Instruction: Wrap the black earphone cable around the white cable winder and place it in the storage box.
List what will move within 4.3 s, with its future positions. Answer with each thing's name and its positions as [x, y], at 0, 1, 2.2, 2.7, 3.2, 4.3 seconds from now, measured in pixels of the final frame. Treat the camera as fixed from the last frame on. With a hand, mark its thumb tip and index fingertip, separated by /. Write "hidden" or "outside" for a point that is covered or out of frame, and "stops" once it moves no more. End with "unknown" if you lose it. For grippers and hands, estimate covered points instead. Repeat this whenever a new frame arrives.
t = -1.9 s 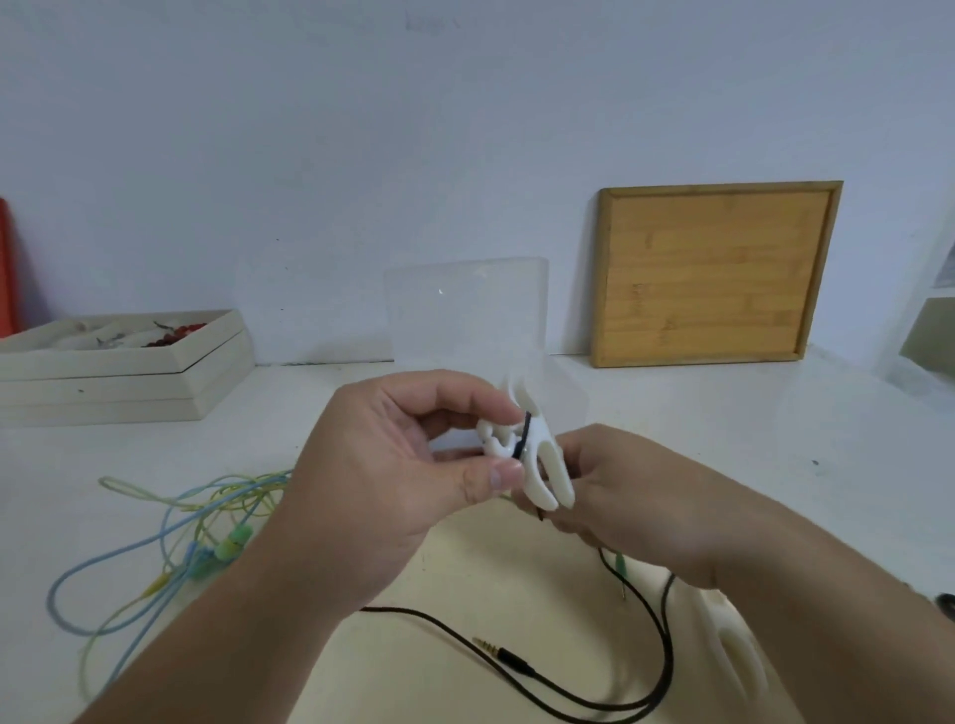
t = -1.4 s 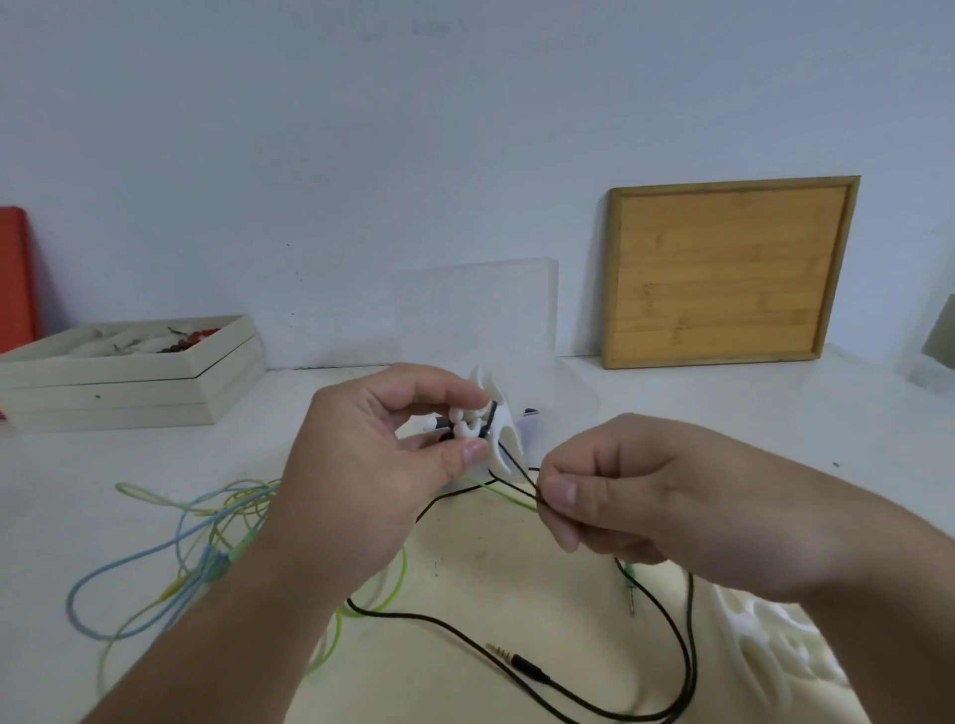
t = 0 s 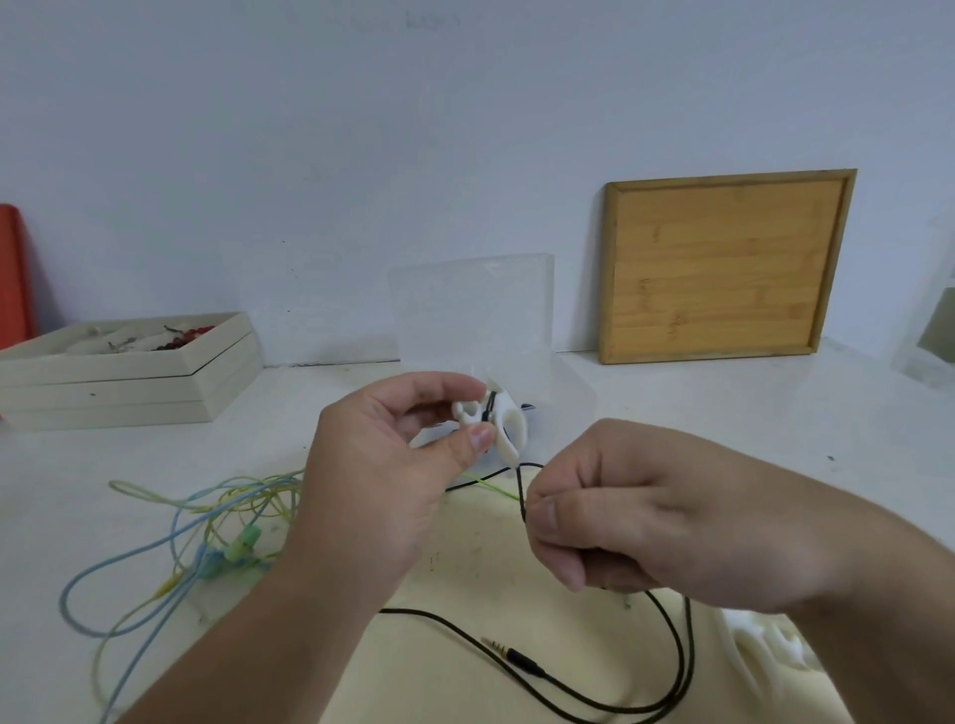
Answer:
white cable winder: [498, 419] [568, 497] [499, 425] [554, 484] [556, 473] [459, 386]
black earphone cable: [582, 552] [625, 505] [570, 514] [590, 495] [600, 496] [501, 460]
left hand: [501, 432]/[489, 382] [552, 519]/[576, 475] [494, 450]/[508, 407] [541, 512]/[549, 451] [544, 509]/[529, 435] [454, 406]/[425, 370]
right hand: [529, 524]/[578, 592] [592, 348]/[588, 404] [529, 481]/[550, 552] [565, 391]/[611, 441] [576, 360]/[577, 402] [496, 478]/[497, 532]

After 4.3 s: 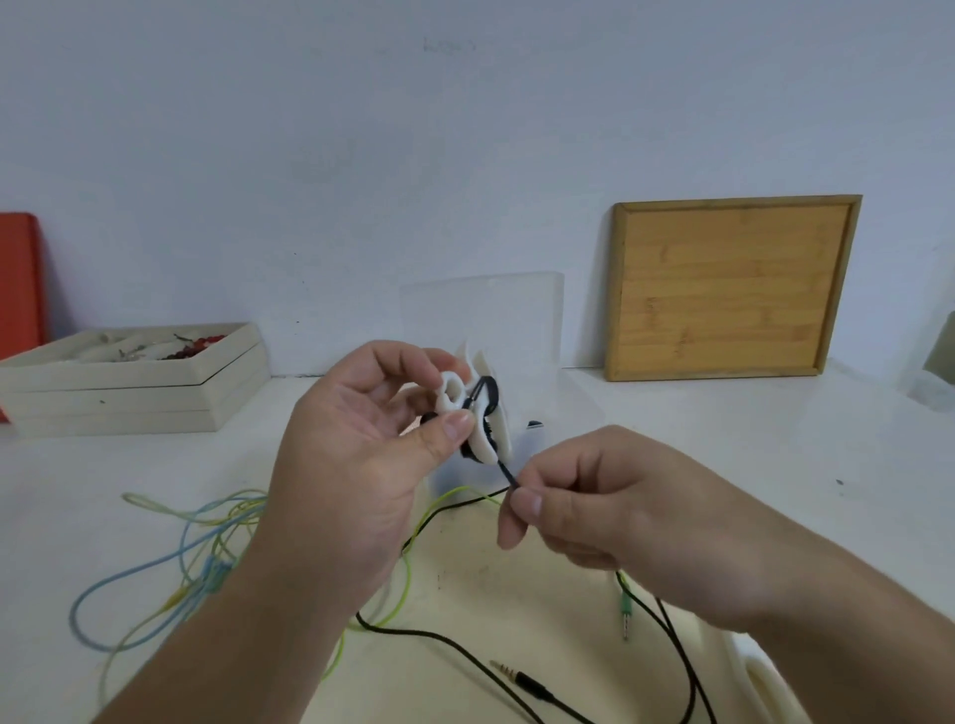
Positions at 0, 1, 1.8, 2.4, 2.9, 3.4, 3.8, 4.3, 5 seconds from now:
white cable winder: [475, 406] [554, 477] [558, 459] [560, 481] [571, 486] [472, 410] [462, 410] [534, 479] [544, 453]
black earphone cable: [515, 481] [601, 496] [601, 489] [582, 489] [589, 495] [503, 462] [483, 459] [561, 491] [560, 465]
left hand: [468, 425]/[442, 391] [541, 504]/[522, 454] [573, 479]/[563, 434] [570, 503]/[571, 456] [578, 505]/[577, 464] [472, 416]/[459, 383] [466, 419]/[442, 392] [553, 503]/[545, 454] [563, 483]/[550, 431]
right hand: [509, 499]/[509, 553] [572, 394]/[569, 440] [571, 390]/[574, 428] [575, 384]/[607, 434] [582, 391]/[608, 458] [510, 466]/[499, 523] [489, 476]/[480, 540] [575, 395]/[581, 447] [561, 416]/[569, 482]

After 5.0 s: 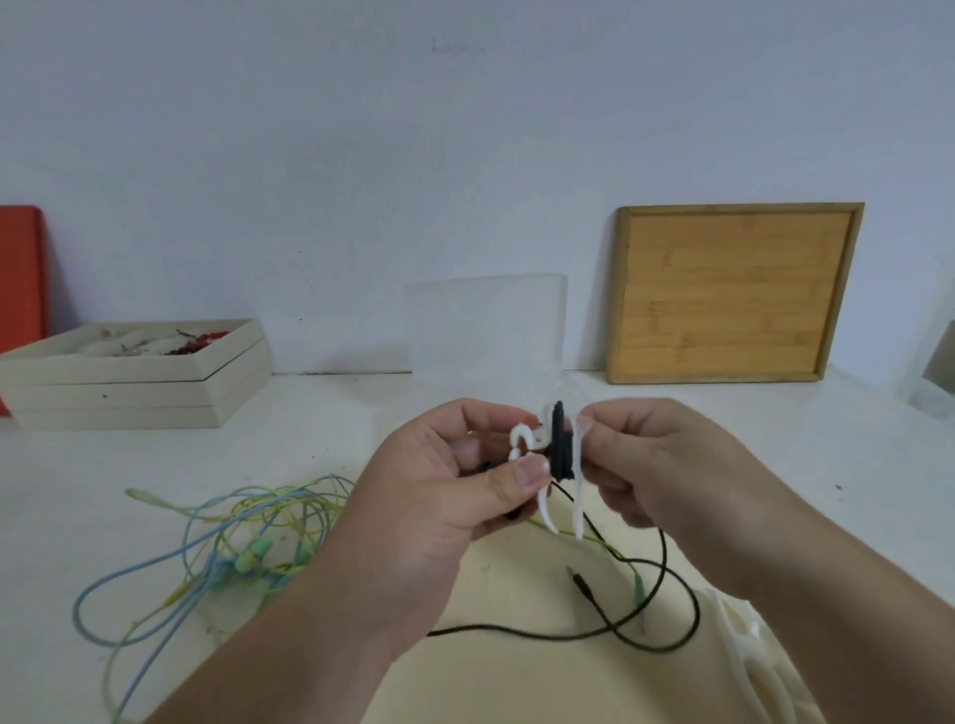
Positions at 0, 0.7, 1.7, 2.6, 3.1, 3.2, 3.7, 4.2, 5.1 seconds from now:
white cable winder: [549, 454] [494, 432] [418, 393] [521, 469] [536, 445] [513, 432] [513, 452] [563, 480] [528, 469]
black earphone cable: [564, 466] [518, 455] [472, 456] [546, 477] [549, 446] [526, 445] [535, 460] [581, 483] [550, 472]
left hand: [568, 484]/[555, 432] [498, 438]/[488, 411] [424, 398]/[410, 382] [528, 489]/[531, 453] [566, 478]/[541, 422] [519, 446]/[511, 405] [525, 468]/[517, 441] [570, 508]/[567, 460] [532, 490]/[530, 458]
right hand: [565, 418]/[572, 483] [530, 484]/[565, 540] [652, 492]/[607, 390] [574, 400]/[573, 438] [546, 460]/[551, 522] [527, 483]/[533, 550] [554, 445]/[555, 493] [582, 400]/[590, 454] [580, 431]/[573, 474]

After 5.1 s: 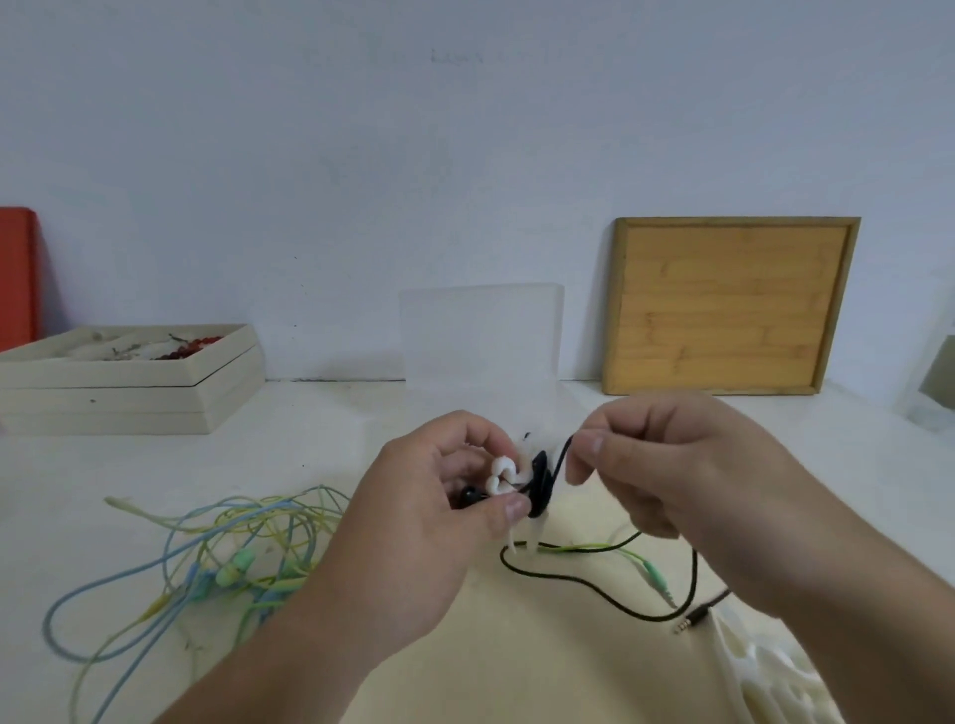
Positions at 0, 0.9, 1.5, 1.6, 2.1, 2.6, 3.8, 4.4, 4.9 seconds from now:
white cable winder: [521, 482] [484, 445] [478, 452] [478, 453] [552, 495] [480, 443] [541, 480] [337, 392] [391, 392]
black earphone cable: [543, 485] [500, 448] [503, 459] [502, 459] [569, 498] [497, 445] [559, 472] [354, 376] [409, 376]
left hand: [525, 503]/[523, 471] [496, 454]/[485, 430] [481, 468]/[477, 441] [482, 470]/[480, 443] [552, 526]/[558, 476] [491, 452]/[482, 428] [541, 505]/[548, 454] [342, 375]/[333, 377] [397, 382]/[384, 370]
right hand: [574, 444]/[567, 488] [519, 493]/[526, 568] [557, 439]/[569, 482] [583, 436]/[581, 487] [581, 409]/[576, 454] [518, 504]/[528, 574] [540, 441]/[570, 496] [591, 475]/[608, 493] [637, 468]/[616, 389]

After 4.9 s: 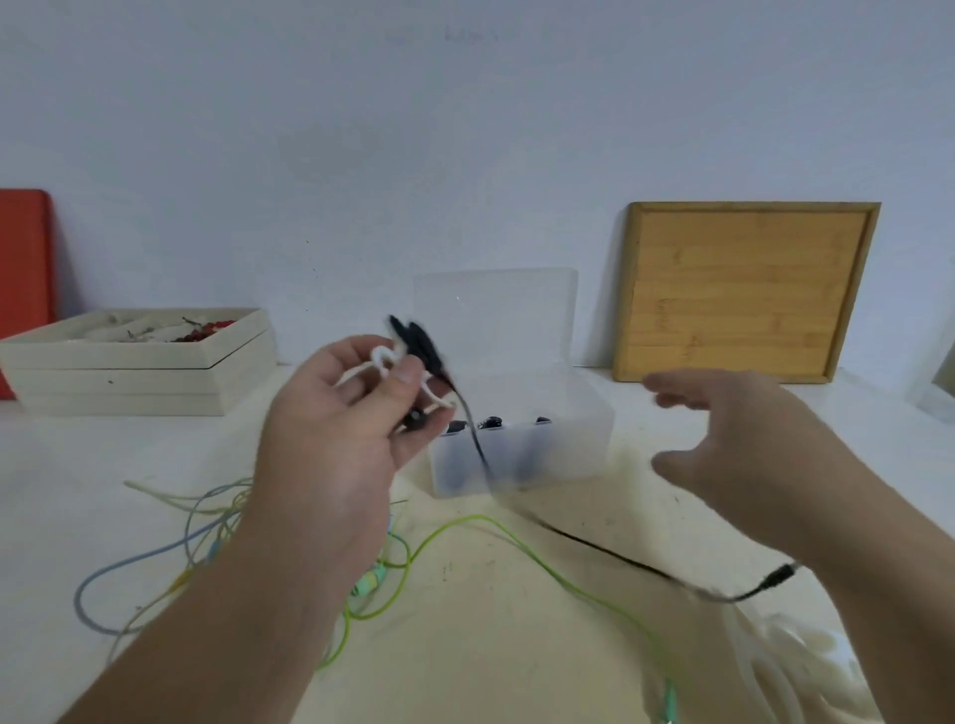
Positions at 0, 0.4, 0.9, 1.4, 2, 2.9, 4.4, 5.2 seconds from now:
white cable winder: [409, 373] [492, 406] [554, 482] [553, 445] [515, 450] [559, 471] [519, 452] [561, 477]
black earphone cable: [427, 358] [507, 398] [577, 489] [568, 438] [535, 448] [580, 473] [538, 452] [582, 475]
left hand: [416, 364]/[402, 352] [494, 411]/[479, 391] [556, 508]/[561, 466] [578, 474]/[560, 422] [521, 460]/[519, 433] [557, 487]/[565, 448] [529, 474]/[530, 436] [567, 501]/[572, 459]
right hand: [651, 452]/[630, 374] [532, 471]/[527, 519] [605, 386]/[605, 431] [562, 430]/[566, 499] [541, 464]/[549, 527] [598, 387]/[603, 434] [555, 445]/[560, 509] [611, 375]/[618, 436]

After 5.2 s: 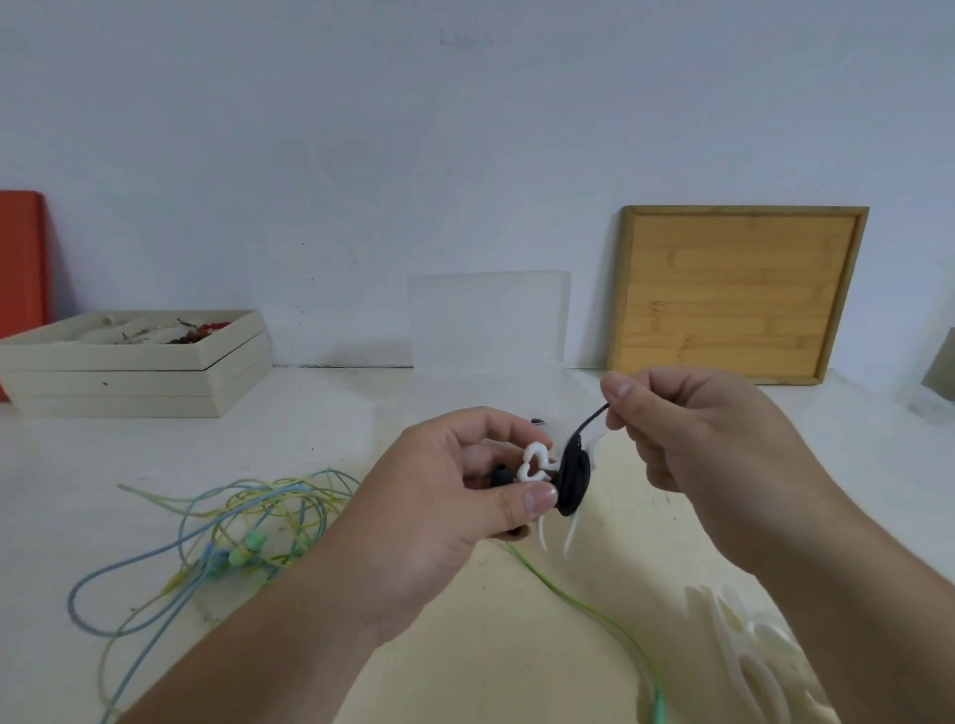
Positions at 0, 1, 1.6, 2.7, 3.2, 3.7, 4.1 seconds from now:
white cable winder: [552, 478] [508, 430] [505, 429] [510, 440] [534, 440] [542, 447] [535, 474]
black earphone cable: [573, 476] [525, 422] [527, 434] [493, 457] [509, 463] [531, 473] [535, 504]
left hand: [558, 501]/[562, 460] [517, 438]/[507, 417] [515, 457]/[514, 424] [525, 460]/[553, 422] [533, 467]/[549, 425] [547, 456]/[546, 439] [531, 477]/[511, 488]
right hand: [602, 377]/[608, 437] [527, 460]/[527, 525] [534, 476]/[525, 513] [523, 441]/[545, 465] [527, 450]/[529, 434] [540, 442]/[549, 448] [524, 472]/[528, 479]

